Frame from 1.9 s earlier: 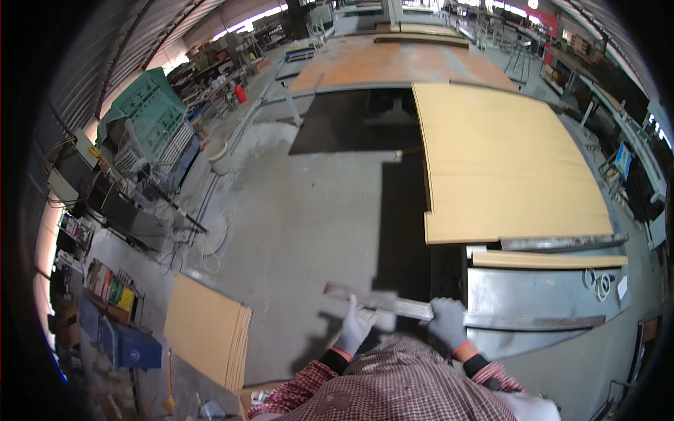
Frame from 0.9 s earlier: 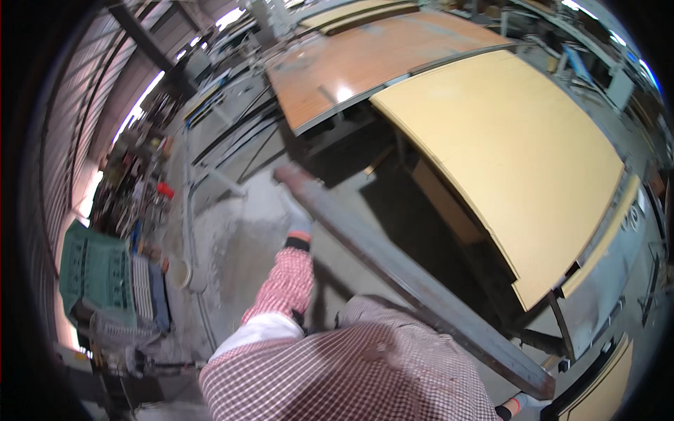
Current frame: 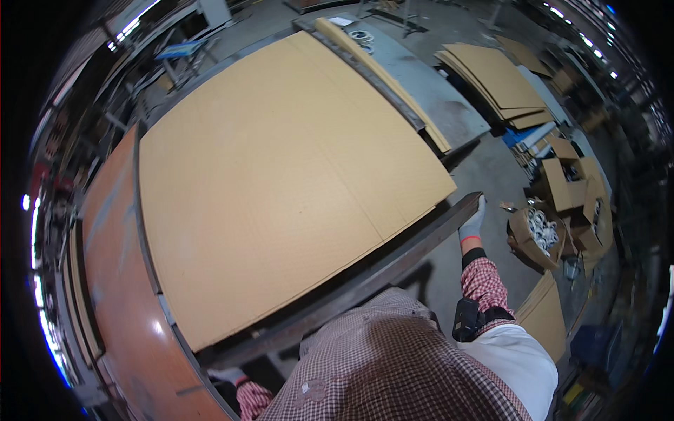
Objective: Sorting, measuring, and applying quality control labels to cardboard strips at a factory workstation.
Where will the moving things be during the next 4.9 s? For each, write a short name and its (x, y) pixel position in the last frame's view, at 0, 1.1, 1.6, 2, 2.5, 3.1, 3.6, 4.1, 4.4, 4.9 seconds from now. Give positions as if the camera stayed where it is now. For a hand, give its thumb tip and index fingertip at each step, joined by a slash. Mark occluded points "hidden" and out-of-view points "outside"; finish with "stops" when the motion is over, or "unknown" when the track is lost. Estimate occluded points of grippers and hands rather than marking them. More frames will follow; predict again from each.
long metal bar: (353, 292) (320, 260) (308, 259) (306, 248) (312, 250) (306, 252) (331, 262) (308, 251) (299, 245) (305, 241)
wide stack of cut cardboard: (279, 179) (266, 172) (248, 173) (250, 169) (255, 166) (240, 169) (252, 168) (255, 159) (243, 164) (254, 160)
left hand: (205, 371)/(203, 360) (178, 343)/(180, 333) (171, 351)/(169, 341) (168, 345)/(167, 352) (166, 345)/(168, 338) (161, 361)/(160, 354) (181, 363)/(177, 355) (169, 334)/(169, 331) (171, 338)/(171, 334) (164, 332)/(163, 329)
right hand: (486, 195)/(477, 192) (454, 169)/(447, 164) (443, 156)/(436, 150) (437, 148)/(436, 160) (449, 142)/(447, 156) (448, 135)/(437, 138) (467, 138)/(455, 139) (457, 142)/(451, 146) (444, 130)/(438, 135) (450, 134)/(448, 138)

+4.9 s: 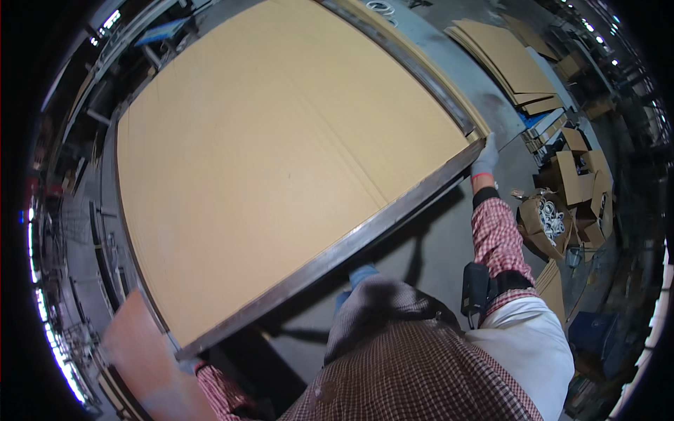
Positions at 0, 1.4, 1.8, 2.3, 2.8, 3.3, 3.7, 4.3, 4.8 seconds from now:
long metal bar: (339, 253) (331, 255) (326, 249) (324, 243) (313, 230) (374, 297) (388, 294) (474, 200) (441, 124)
wide stack of cut cardboard: (272, 156) (267, 147) (270, 146) (269, 143) (259, 137) (233, 114) stops
left hand: (179, 347)/(177, 344) (171, 340)/(171, 337) (168, 340)/(171, 336) (166, 337)/(168, 334) (159, 322)/(162, 315) (208, 380)/(209, 372) (250, 406)/(248, 397) (457, 361)/(453, 355) (521, 246)/(517, 254)
right hand: (493, 136)/(487, 138) (486, 126)/(475, 124) (480, 126)/(471, 125) (474, 122)/(465, 121) (481, 117)/(474, 117) (508, 190)/(503, 193) (517, 147)/(510, 145) (468, 81)/(465, 76) (432, 84)/(436, 76)

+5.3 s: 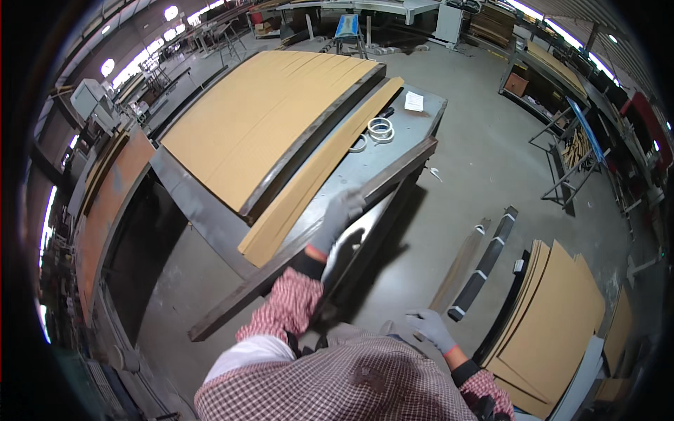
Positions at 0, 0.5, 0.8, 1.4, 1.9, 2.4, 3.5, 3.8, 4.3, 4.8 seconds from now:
long metal bar: (321, 232) (326, 260) stops
bundle of narrow cardboard offcuts: (321, 163) (327, 158) (334, 156) (337, 137) (331, 142) (333, 136) (357, 106) stops
stack of white labels: (414, 102) (414, 102) (414, 102) (414, 102) (414, 102) (414, 102) (414, 111) (448, 120) (425, 64) (378, 60)
left hand: (355, 198)/(357, 192) (318, 169)/(330, 175) (307, 174)/(309, 175) (312, 171)/(305, 173) (288, 192)/(282, 215) (288, 184)/(288, 209) (442, 107)/(438, 110) (445, 124)/(438, 129) (429, 67)/(422, 73) (382, 61)/(377, 66)
right hand: (409, 318)/(407, 313) (471, 196)/(468, 195) (430, 111)/(425, 104) (384, 95)/(372, 90) (387, 95)/(377, 90) (390, 88)/(378, 84) (412, 112)/(406, 113) (443, 115)/(438, 120) (417, 66)/(411, 72) (368, 62)/(362, 69)

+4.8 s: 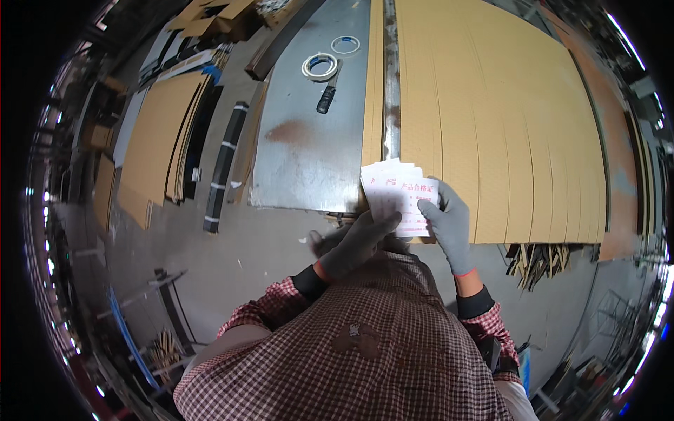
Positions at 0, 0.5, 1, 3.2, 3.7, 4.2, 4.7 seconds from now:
stack of white labels: (398, 195) (356, 205) (375, 202) (542, 201) (563, 205) (572, 203) (582, 198)
white label with red print: hidden hidden (458, 191) (474, 193) stops
left hand: (391, 213)/(403, 209) (369, 232)/(372, 219) (381, 225)/(384, 214) (544, 216)/(537, 208) (565, 219)/(560, 213) (574, 216)/(568, 210) (583, 212)/(577, 209)
right hand: (424, 204)/(428, 184) (445, 180)/(458, 166) (468, 187)/(473, 175) (550, 207)/(544, 195) (570, 202)/(568, 185) (580, 208)/(576, 195) (590, 212)/(587, 199)

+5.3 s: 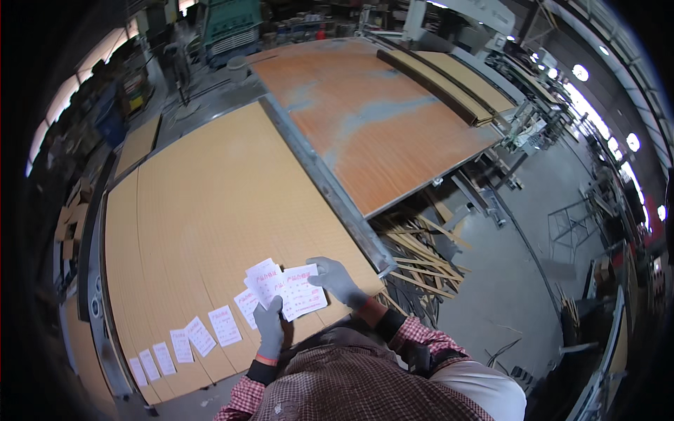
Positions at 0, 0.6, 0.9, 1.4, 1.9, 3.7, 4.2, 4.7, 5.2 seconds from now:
stack of white labels: (268, 284) (265, 271) (272, 272) (238, 278) (181, 355) (115, 351) stops
white label with red print: (302, 289) (331, 258) (316, 269) stops
left hand: (279, 296)/(276, 284) (275, 277)/(277, 270) (280, 280)/(279, 274) (239, 286)/(247, 282) (190, 362)/(194, 354) outside outside/(217, 420) (152, 384)/(156, 387) (159, 375)/(171, 377)
right hand: (310, 275)/(309, 262) (327, 248)/(334, 231) (307, 263)/(314, 245) (348, 227)/(349, 215) (340, 206)/(339, 188) outside outside outside (205, 412)/(212, 406)

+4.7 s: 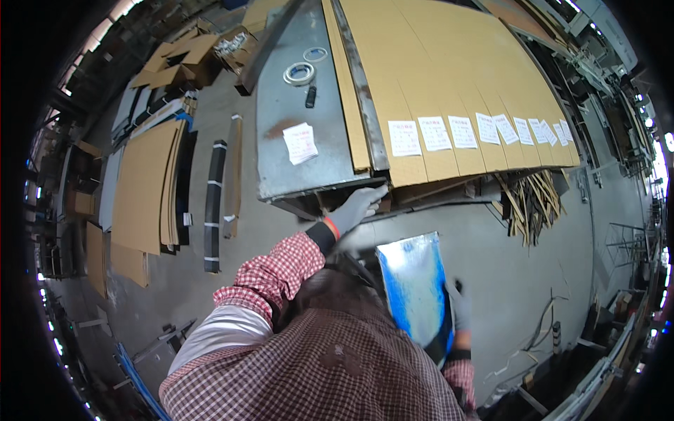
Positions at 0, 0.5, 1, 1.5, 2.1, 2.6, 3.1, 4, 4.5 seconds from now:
white label with red print: (404, 138) (404, 138) (404, 138) (420, 167) (425, 222) hidden hidden (418, 219) hidden
blue-topped metal stand: (416, 295) (427, 271) stops
long cardboard strip: (384, 84) (392, 94) (392, 99) (404, 120) (404, 131) (404, 140) stops
white tape roll: (315, 55) (315, 55) (315, 55) (315, 55) (315, 55) (315, 55) (298, 49) (445, 204) (471, 208)
left hand: (388, 189)/(384, 196) (403, 179)/(402, 189) (403, 177)/(406, 178) (413, 209)/(422, 216) (420, 271)/(400, 277) (310, 237)/(311, 234) (272, 191)/(278, 190) (413, 204)/(428, 198) (432, 218)/(441, 211)
right hand: (449, 291)/(455, 286) (439, 238)/(441, 234) (440, 177)/(428, 176) (436, 208)/(429, 206) (423, 229)/(423, 220) (338, 74)/(342, 73) (308, 45)/(304, 45) (473, 201)/(459, 199) (495, 205)/(482, 204)

